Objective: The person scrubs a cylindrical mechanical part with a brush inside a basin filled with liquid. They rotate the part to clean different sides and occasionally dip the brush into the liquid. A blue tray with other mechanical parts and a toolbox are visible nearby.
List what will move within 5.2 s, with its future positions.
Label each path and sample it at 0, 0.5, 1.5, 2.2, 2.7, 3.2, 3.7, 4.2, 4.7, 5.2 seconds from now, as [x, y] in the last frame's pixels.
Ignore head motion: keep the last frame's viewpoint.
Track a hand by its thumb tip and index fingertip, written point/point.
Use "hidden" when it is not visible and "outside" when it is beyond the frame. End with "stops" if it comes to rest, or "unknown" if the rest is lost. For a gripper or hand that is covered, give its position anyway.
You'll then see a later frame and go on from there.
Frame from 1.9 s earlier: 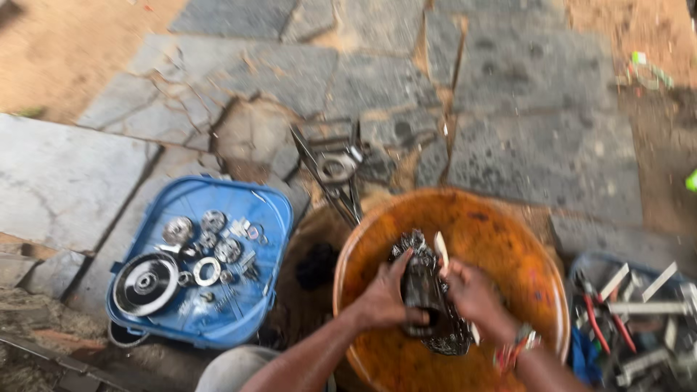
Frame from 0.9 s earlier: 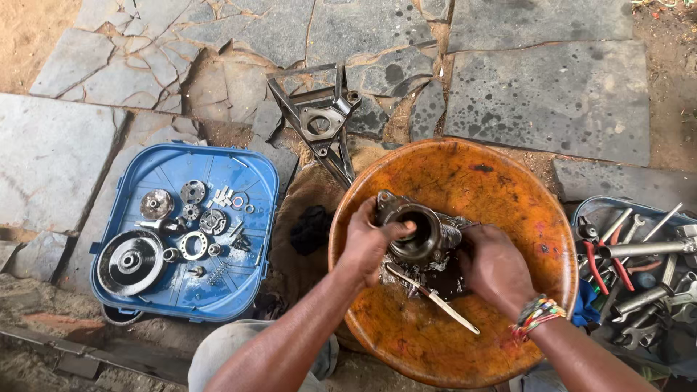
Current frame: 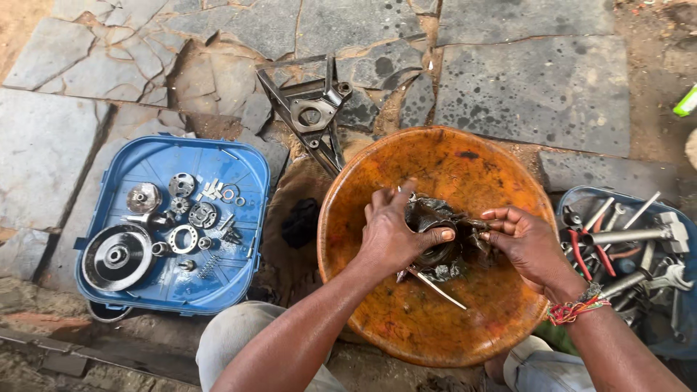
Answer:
dark cylindrical metal housing: [433, 231] [431, 248] [435, 249] [439, 250] [446, 245] [449, 246] [438, 239] stops
brown oily scrubbing rag: [472, 232] [477, 250] [433, 256] [456, 271] [473, 235] [464, 249] [469, 237] [445, 244] hidden hidden
left hand: [449, 242]/[408, 184] [420, 293]/[436, 207] [418, 268]/[443, 224] [416, 280]/[442, 221] [436, 279]/[444, 226] [436, 280]/[450, 218] [430, 274]/[442, 209] [429, 277]/[443, 209] [427, 274]/[437, 213] [422, 275]/[439, 208]
right hand: [486, 235]/[482, 218] [494, 250]/[496, 230] [416, 256]/[414, 250] [452, 276]/[458, 262] [464, 236]/[471, 233] [460, 248]/[472, 260] [461, 256]/[475, 249] [470, 287]/[445, 258] [427, 274]/[423, 246] [435, 267]/[425, 241]

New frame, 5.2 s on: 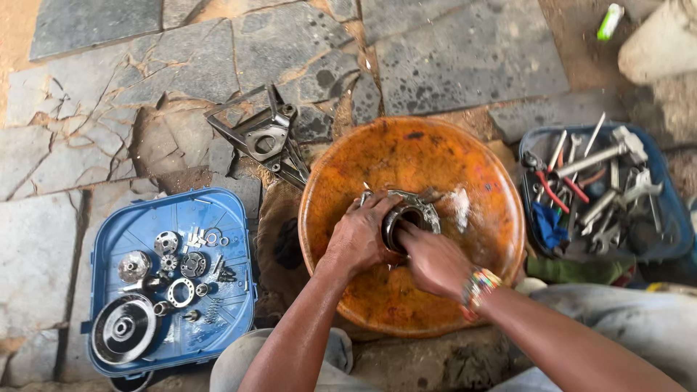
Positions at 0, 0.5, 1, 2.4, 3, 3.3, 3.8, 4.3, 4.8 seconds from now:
dark cylindrical metal housing: [406, 223] [401, 219] [401, 223] [403, 221] [405, 216] [428, 221] [422, 216] [394, 227] [401, 225]
left hand: [400, 261]/[397, 196] [399, 255]/[395, 197] [404, 254]/[396, 196] [402, 257]/[396, 199] [407, 257]/[406, 199] [431, 262]/[428, 197] [430, 251]/[426, 190] [394, 261]/[396, 206] [399, 257]/[393, 197]
right hand: [414, 251]/[398, 230] [415, 247]/[412, 243] [418, 253]/[402, 233] [408, 259]/[397, 236] [407, 240]/[396, 234] [411, 236]/[401, 213] [370, 252]/[360, 232] [393, 253]/[384, 243] [403, 255]/[399, 227]

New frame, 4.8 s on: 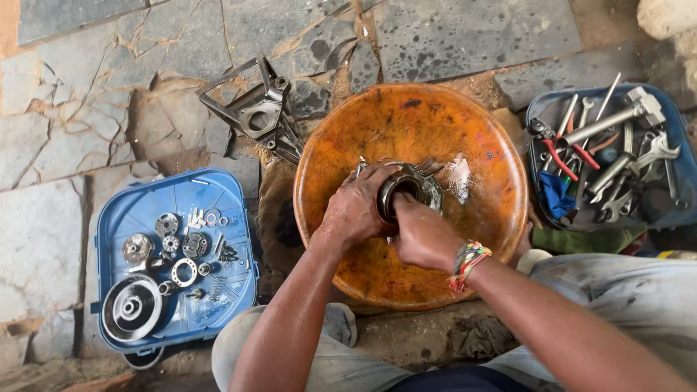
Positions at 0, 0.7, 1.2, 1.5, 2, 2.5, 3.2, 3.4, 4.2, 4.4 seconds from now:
dark cylindrical metal housing: [403, 194] [402, 209] [403, 204] [400, 203] [406, 201] [407, 205] [406, 201] [404, 199] [407, 193] [405, 192]
brown oily scrubbing rag: hidden hidden [450, 196] [414, 190] hidden hidden [446, 184] [424, 188] [450, 193] [440, 198]
left hand: [401, 227]/[395, 164] [402, 242]/[394, 177] [401, 239]/[396, 172] [407, 238]/[398, 174] [408, 237]/[401, 175] [407, 237]/[401, 177] [405, 244]/[399, 170] [407, 237]/[397, 168] [412, 222]/[397, 166] [407, 203]/[392, 163]
right hand: [407, 224]/[402, 196] [412, 233]/[400, 213] [447, 210]/[437, 195] [418, 208]/[421, 201] [417, 219]/[416, 209] [417, 228]/[418, 223] [453, 192]/[452, 176] [416, 208]/[415, 165] [442, 194]/[440, 195] [440, 196]/[435, 189]

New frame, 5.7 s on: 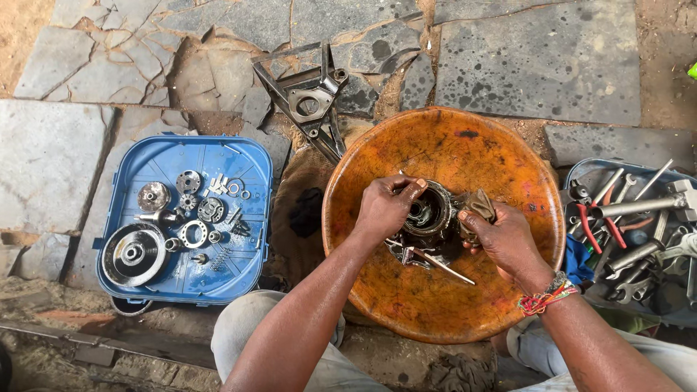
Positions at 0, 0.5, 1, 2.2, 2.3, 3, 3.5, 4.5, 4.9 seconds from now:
dark cylindrical metal housing: [427, 212] [428, 215] [428, 214] [421, 210] [421, 210] [414, 212] [414, 218] [410, 234] [405, 226]
brown oily scrubbing rag: [476, 211] [481, 200] [459, 211] [466, 240] [463, 240] [461, 224] [456, 234] [441, 226] [445, 222]
left hand: [424, 185]/[417, 186] [422, 184]/[417, 186] [422, 182]/[418, 185] [399, 167]/[408, 181] [398, 170]/[406, 183] [395, 197]/[402, 190] [381, 210]/[397, 192] [381, 215]/[397, 201] [378, 214]/[395, 199]
right hand: [463, 215]/[464, 219] [472, 203]/[474, 211] [448, 231]/[450, 226] [463, 209]/[452, 212] [459, 206]/[448, 211] [435, 234]/[439, 205] [430, 253]/[434, 214] [438, 224]/[429, 223] [426, 238]/[421, 235]

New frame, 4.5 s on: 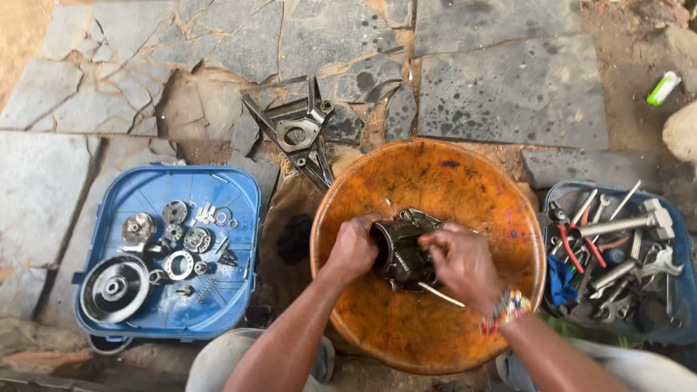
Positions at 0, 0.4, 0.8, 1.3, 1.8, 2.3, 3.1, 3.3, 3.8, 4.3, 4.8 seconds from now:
dark cylindrical metal housing: [403, 250] [398, 243] [407, 253] [412, 247] [411, 228] [409, 229] [405, 227] [409, 227] [407, 229] stops
brown oily scrubbing rag: [433, 242] [438, 238] [441, 235] [451, 228] [445, 236] [455, 234] [420, 220] [427, 226] [428, 229] [412, 235] [423, 235]
left hand: [374, 232]/[390, 217] [371, 231]/[388, 216] [368, 237]/[390, 217] [375, 246]/[388, 226] [393, 216]/[402, 208] [389, 217]/[404, 204] [405, 244]/[396, 198] [413, 255]/[395, 204] [415, 250]/[394, 205] [411, 251]/[399, 203] [410, 253]/[396, 208]
right hand: [431, 240]/[421, 239] [419, 255]/[414, 252] [430, 237]/[428, 232] [449, 233]/[443, 220] [441, 245]/[440, 235] [455, 242]/[455, 227] [421, 234]/[411, 212] [429, 227]/[419, 217] [417, 226]/[417, 219] [413, 236]/[411, 224] [415, 233]/[415, 230]

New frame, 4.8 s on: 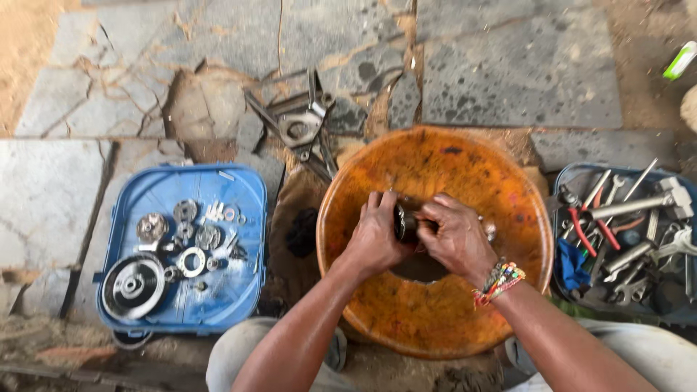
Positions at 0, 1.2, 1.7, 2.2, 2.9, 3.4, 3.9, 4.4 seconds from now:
brown oily scrubbing rag: [427, 224] [427, 225] [429, 198] [403, 203] [398, 206] [394, 208] [423, 201] [424, 198]
left hand: [416, 243]/[400, 198] [410, 246]/[391, 198] [417, 246]/[391, 195] [414, 243]/[394, 199] [413, 238]/[393, 193] [411, 233]/[396, 196] [418, 243]/[397, 192] [415, 238]/[387, 183]
right hand: [419, 222]/[419, 219] [415, 220]/[411, 210] [426, 197]/[419, 188] [413, 212]/[400, 199] [420, 210]/[403, 199] [413, 216]/[402, 200] [439, 217]/[439, 211] [427, 217]/[422, 209]

